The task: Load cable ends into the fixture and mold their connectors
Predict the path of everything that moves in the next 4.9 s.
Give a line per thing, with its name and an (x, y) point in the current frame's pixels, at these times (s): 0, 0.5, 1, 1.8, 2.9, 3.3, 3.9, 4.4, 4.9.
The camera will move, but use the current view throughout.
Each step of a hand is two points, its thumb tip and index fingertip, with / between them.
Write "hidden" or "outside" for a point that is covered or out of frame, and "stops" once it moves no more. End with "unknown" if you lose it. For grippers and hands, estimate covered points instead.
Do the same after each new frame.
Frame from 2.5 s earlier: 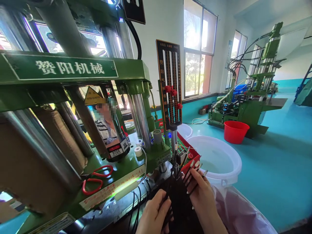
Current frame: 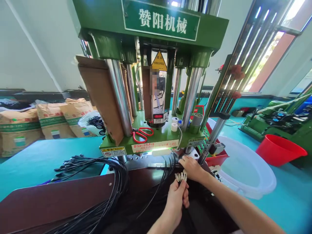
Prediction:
bunch of black cables with metal plugs: (181, 182) (190, 191) (194, 195) (195, 196) (190, 192) (184, 186) (186, 190) (185, 186) (182, 192)
slotted metal fixture bar: (165, 166) (200, 178) (199, 179) (198, 179) (195, 180) (198, 178) (191, 180) (195, 179) (190, 185)
left hand: (186, 178)/(186, 186) (197, 186)/(193, 192) (205, 192)/(198, 198) (207, 194)/(198, 199) (199, 191)/(192, 195) (189, 181)/(186, 185) (194, 187)/(189, 193) (184, 176)/(182, 184) (187, 179)/(181, 186)
right hand: (186, 169)/(180, 166) (209, 195)/(202, 182) (207, 189)/(200, 180) (207, 191)/(199, 181) (203, 193)/(198, 182) (206, 191)/(200, 182) (201, 195)/(195, 183) (205, 193)/(198, 183) (200, 199)/(194, 185)

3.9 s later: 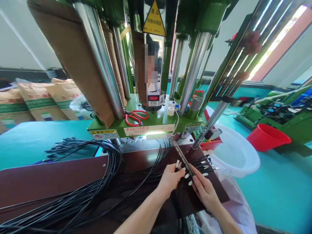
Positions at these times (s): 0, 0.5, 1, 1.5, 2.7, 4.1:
bunch of black cables with metal plugs: (179, 172) (178, 168) (176, 173) (175, 170) (186, 175) (177, 174)
slotted metal fixture bar: (185, 162) (189, 162) (183, 166) (188, 165) (195, 168) (178, 163)
left hand: (188, 169)/(182, 173) (179, 159)/(176, 166) (182, 162)/(175, 168) (171, 156)/(171, 162) (178, 159)/(176, 169) (175, 194)/(170, 194)
right hand: (193, 176)/(189, 165) (197, 174)/(192, 166) (192, 179)/(187, 167) (197, 175)/(190, 166) (207, 178)/(200, 171) (195, 166)/(188, 164)

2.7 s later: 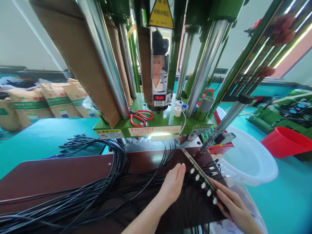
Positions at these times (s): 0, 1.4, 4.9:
bunch of black cables with metal plugs: (193, 182) (181, 180) hidden
slotted metal fixture bar: (202, 174) (180, 172) hidden
bunch of black cables with molded plugs: (167, 154) (167, 154) (167, 140)
left hand: (183, 164)/(182, 175) (180, 203)/(174, 202) (164, 131)/(173, 133)
right hand: (216, 188)/(208, 178) (202, 172)/(195, 170) unknown

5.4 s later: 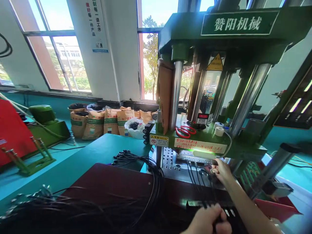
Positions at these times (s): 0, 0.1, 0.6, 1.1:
slotted metal fixture bar: (196, 161) (196, 163) (198, 179) (200, 183)
bunch of black cables with molded plugs: (202, 189) (194, 188) (106, 158) (138, 161)
left hand: (223, 211)/(230, 229) (225, 227)/outside (116, 151)/(119, 153) (143, 154)/(138, 164)
right hand: (212, 155)/(213, 162) (213, 158)/(214, 164) (218, 179)/(216, 177) (237, 207)/(223, 201)

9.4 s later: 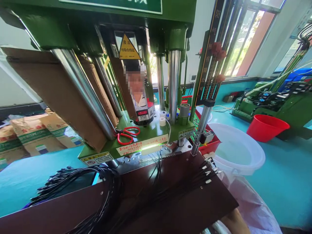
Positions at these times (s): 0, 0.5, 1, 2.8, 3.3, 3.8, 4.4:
slotted metal fixture bar: (155, 160) (155, 160) (155, 160) (155, 160) (155, 160) (157, 158) (188, 172)
bunch of black cables with metal plugs: (200, 173) (200, 173) (208, 169) (201, 198) (198, 202) (174, 183) (182, 188)
right hand: (217, 210)/(216, 199) (228, 175)/(221, 172) (213, 152)/(217, 157) (199, 205)/(194, 222) (186, 191)/(174, 191) (177, 155)/(171, 153) (200, 190)/(193, 184)

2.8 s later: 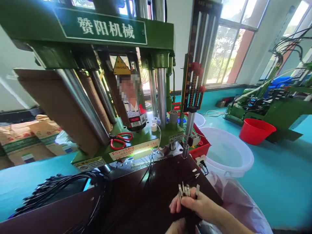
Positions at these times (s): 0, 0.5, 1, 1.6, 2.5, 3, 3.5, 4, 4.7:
slotted metal fixture bar: (147, 164) (147, 164) (149, 161) (176, 173) (184, 173) (182, 176) (182, 177) (179, 176) (180, 175)
bunch of black cables with metal plugs: (187, 197) (185, 201) (164, 185) (171, 190) (167, 183) (178, 189) (163, 182) (173, 185) (171, 183)
right hand: (181, 200)/(177, 216) (170, 188)/(161, 190) (168, 158)/(162, 157) (187, 189)/(181, 185) (190, 182)/(187, 173) (189, 183)/(183, 175) stops

